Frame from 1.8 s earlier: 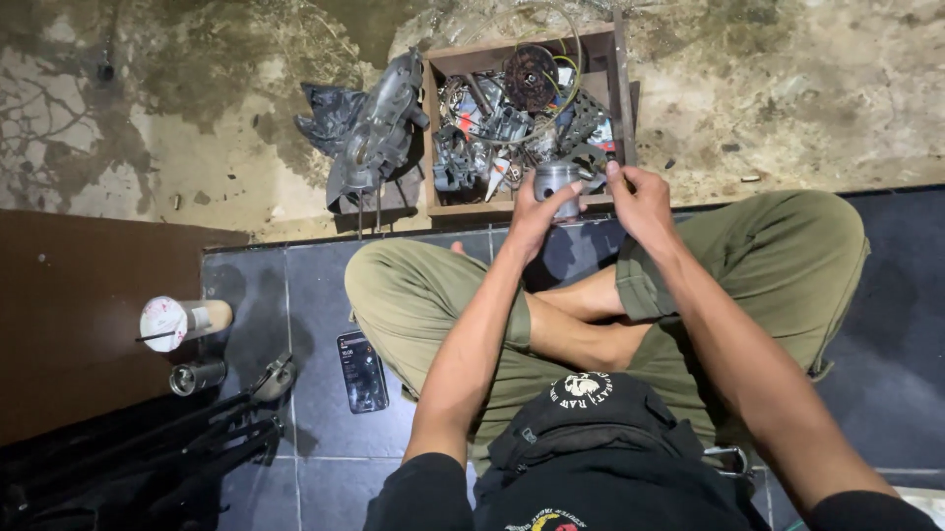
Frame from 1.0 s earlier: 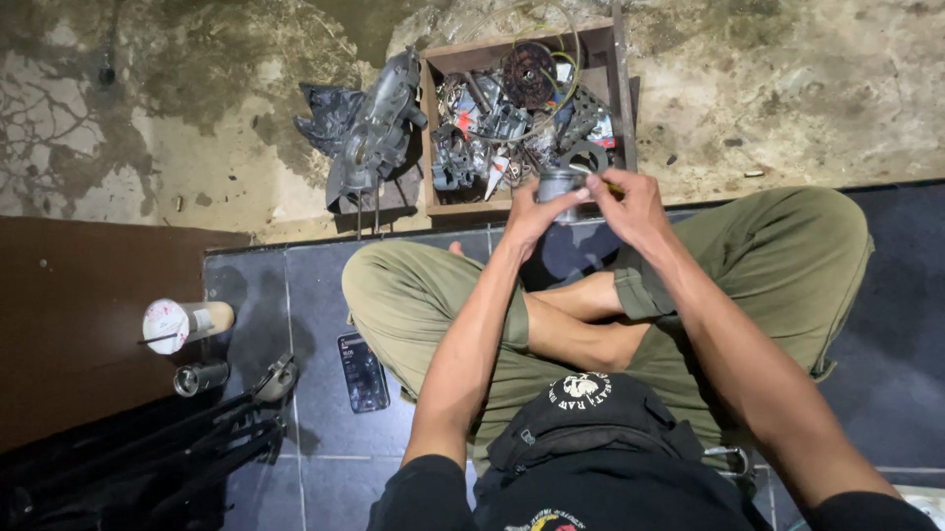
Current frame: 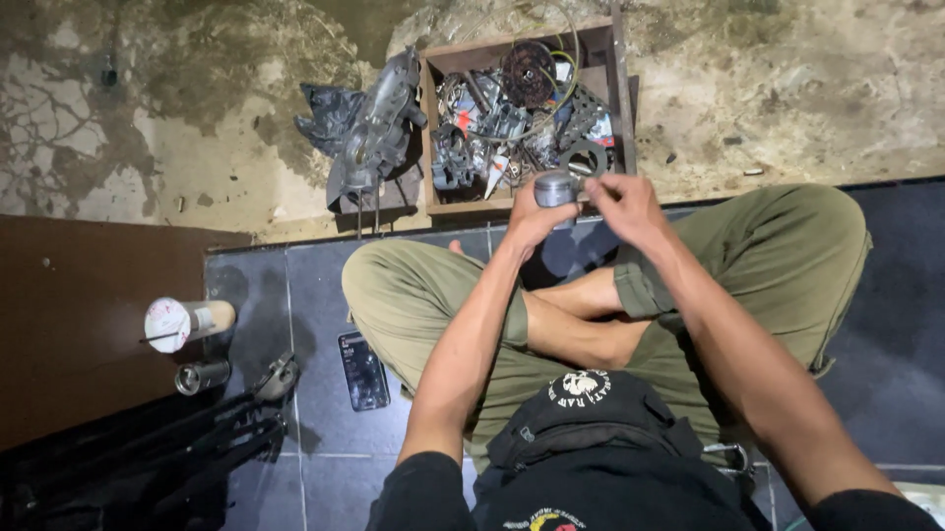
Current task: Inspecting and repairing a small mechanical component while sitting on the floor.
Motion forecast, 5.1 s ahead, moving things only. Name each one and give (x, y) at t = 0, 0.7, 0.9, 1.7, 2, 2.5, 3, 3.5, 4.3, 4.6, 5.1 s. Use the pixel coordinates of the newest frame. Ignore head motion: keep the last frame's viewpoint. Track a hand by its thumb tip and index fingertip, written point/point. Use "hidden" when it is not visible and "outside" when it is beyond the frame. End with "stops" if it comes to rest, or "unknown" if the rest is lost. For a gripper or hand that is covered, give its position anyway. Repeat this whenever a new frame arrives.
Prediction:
left hand: (587, 209)/(569, 178) (586, 209)/(566, 176) (581, 211)/(565, 171) (570, 212)/(558, 166) (571, 218)/(565, 176) (561, 224)/(566, 180) (562, 223)/(567, 181) (558, 221)/(569, 180) stops
right hand: (587, 184)/(594, 203) (586, 185)/(599, 208) (584, 191)/(598, 212) (580, 198)/(592, 218) (581, 197)/(594, 218) (580, 197)/(595, 218) (575, 198)/(592, 217) (581, 195)/(591, 211) (575, 211)/(589, 224) (576, 199)/(589, 216) (584, 189)/(594, 204)

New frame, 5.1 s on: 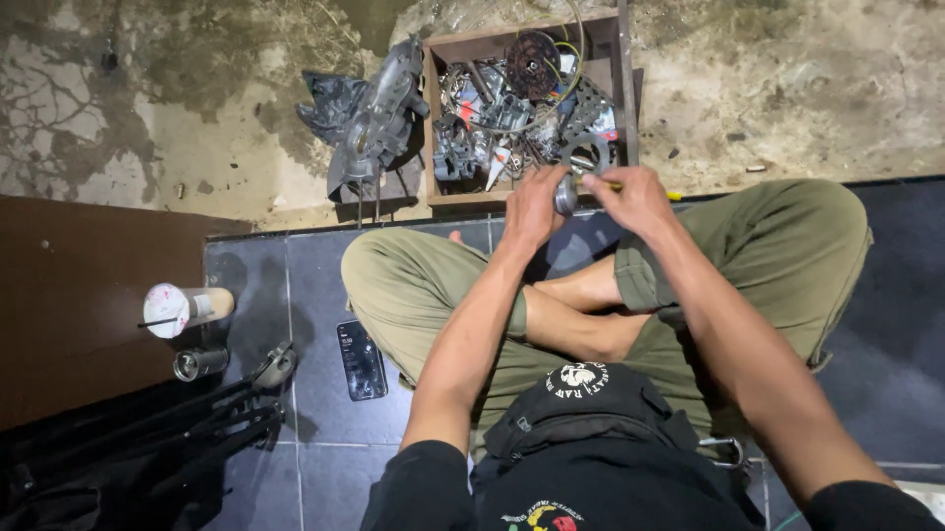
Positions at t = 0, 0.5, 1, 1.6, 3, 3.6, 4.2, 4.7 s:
silver metal piston: (565, 195) (573, 179) (579, 169) (567, 192) (542, 178) (544, 180) (549, 191) (551, 198)
yellow utility knife: (617, 187) (605, 171) (618, 158) (597, 171) (599, 195) (592, 203) (598, 196) (600, 188)
left hand: (555, 216)/(568, 173) (577, 209)/(564, 150) (580, 204)/(557, 148) (564, 156)/(572, 177) (520, 159)/(523, 167) (523, 161)/(527, 168) (533, 165)/(539, 181) (542, 170)/(547, 192)
right hand: (586, 181)/(596, 196) (571, 199)/(590, 168) (577, 183)/(602, 148) (568, 210)/(581, 162) (577, 186)/(584, 210) (568, 203)/(578, 218) (574, 197)/(586, 213) (576, 192)/(592, 200)

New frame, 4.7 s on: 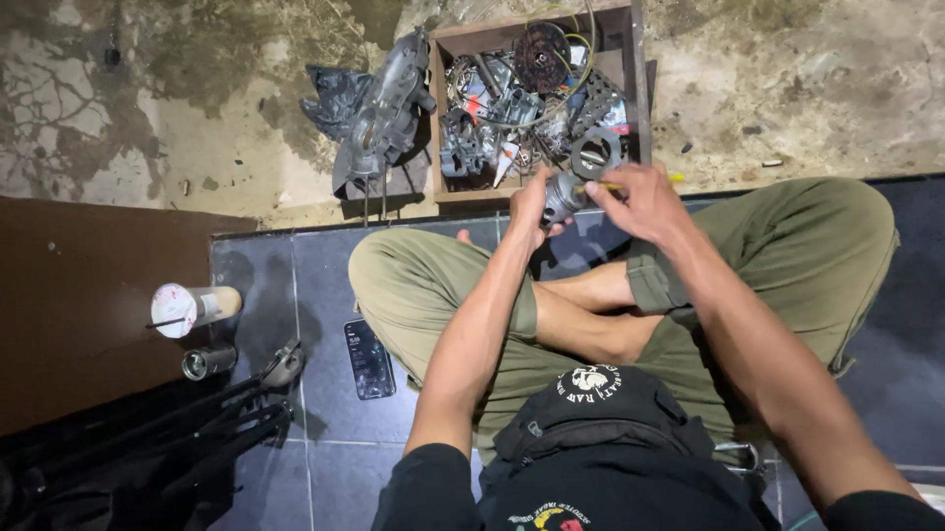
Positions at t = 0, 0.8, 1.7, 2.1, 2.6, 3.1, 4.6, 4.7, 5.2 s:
right hand: (590, 190)/(605, 199) (585, 197)/(603, 203) (580, 207)/(599, 210) (588, 200)/(602, 210) (589, 193)/(607, 203) (582, 200)/(603, 211) (615, 154)/(614, 190) (601, 169)/(611, 199) (599, 179)/(611, 201)

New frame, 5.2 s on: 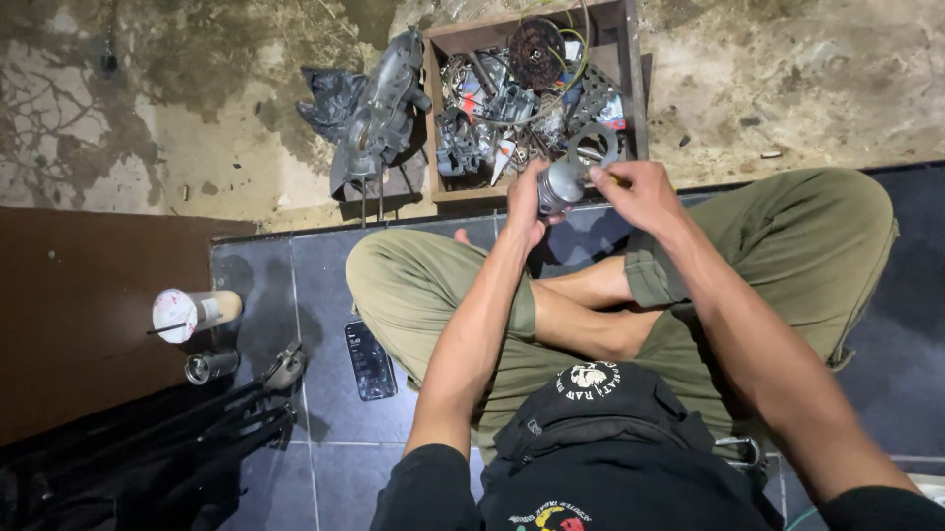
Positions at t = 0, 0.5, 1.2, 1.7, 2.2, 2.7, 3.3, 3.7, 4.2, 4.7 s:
yellow utility knife: (617, 178) (613, 187) (613, 188) (616, 190) (613, 195) (610, 200) (616, 192) stops
left hand: (551, 160)/(554, 176) (551, 169)/(552, 185) (553, 173)/(556, 188) (556, 171)/(561, 188) (557, 171)/(560, 189) (557, 175)/(559, 192) (560, 172)/(561, 190) (559, 173)/(561, 192) (554, 169)/(560, 191) (564, 171)/(569, 189)
right hand: (594, 176)/(607, 197) (587, 190)/(606, 207) (584, 191)/(604, 203) (587, 193)/(603, 206) (581, 201)/(593, 209) (581, 207)/(595, 214) (583, 200)/(597, 209) (589, 190)/(604, 204) (585, 198)/(598, 209) (583, 197)/(602, 206)

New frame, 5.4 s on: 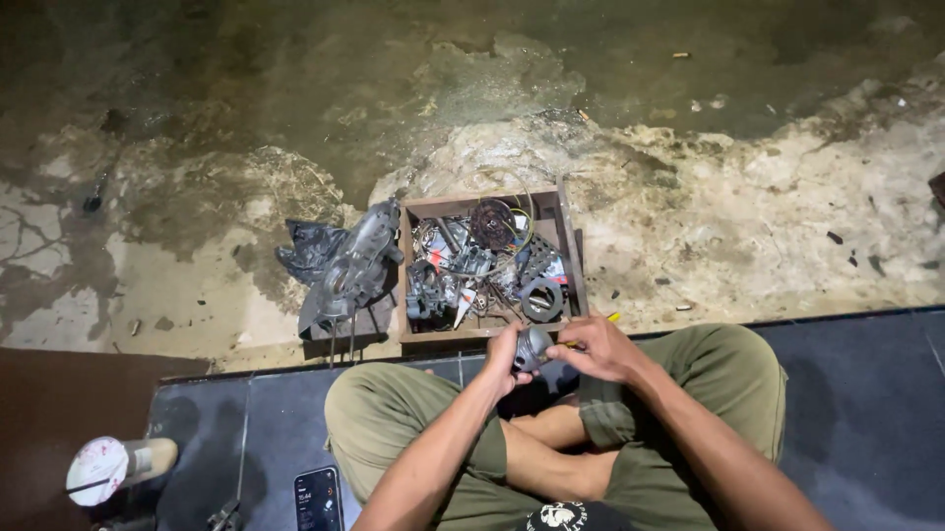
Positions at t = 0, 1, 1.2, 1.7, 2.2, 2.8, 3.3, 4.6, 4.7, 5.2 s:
left hand: (528, 327)/(532, 342) (515, 322)/(521, 338) (513, 321)/(520, 337) (524, 317)/(527, 335) (538, 310)/(535, 334) (532, 312)/(528, 335) (533, 311)/(528, 331) (530, 308)/(528, 329) (522, 305)/(526, 329) (516, 306)/(521, 330)
right hand: (547, 350)/(568, 356) (549, 334)/(567, 345) (547, 338)/(565, 347) (546, 334)/(563, 344) (548, 329)/(564, 341) (550, 332)/(567, 343) (553, 328)/(570, 343) (551, 336)/(568, 351) stops

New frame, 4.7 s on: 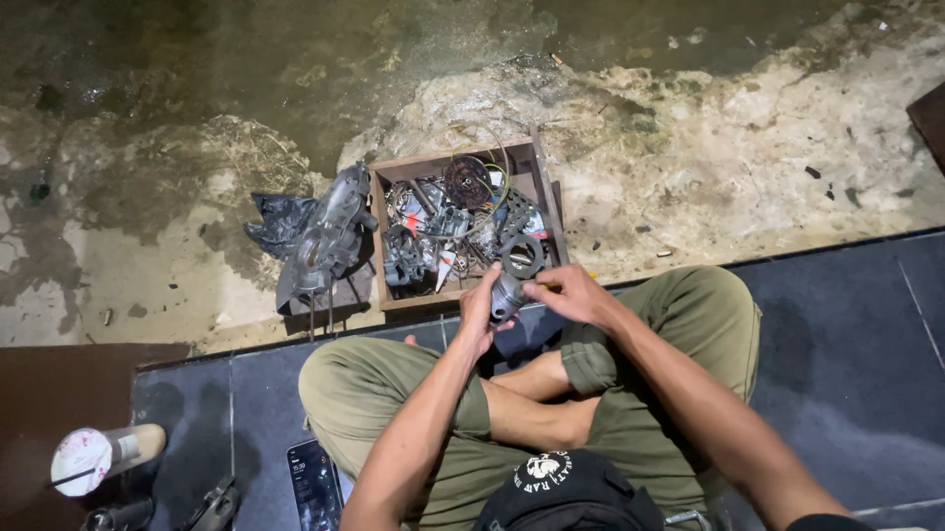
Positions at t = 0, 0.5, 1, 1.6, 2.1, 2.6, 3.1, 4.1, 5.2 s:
left hand: (500, 264)/(507, 287) (495, 265)/(502, 289) (522, 275)/(516, 289) (527, 287)/(508, 283) (542, 300)/(514, 284) (535, 299)/(501, 279) (532, 294)/(499, 273) (528, 293)/(499, 263) (518, 304)/(504, 263)
right hand: (529, 290)/(547, 303) (528, 295)/(546, 306) (538, 265)/(550, 288) (539, 265)/(554, 286) (534, 269)/(550, 289) (534, 271)/(552, 291) (538, 271)/(557, 292) (536, 274)/(557, 294) (527, 287)/(544, 303)

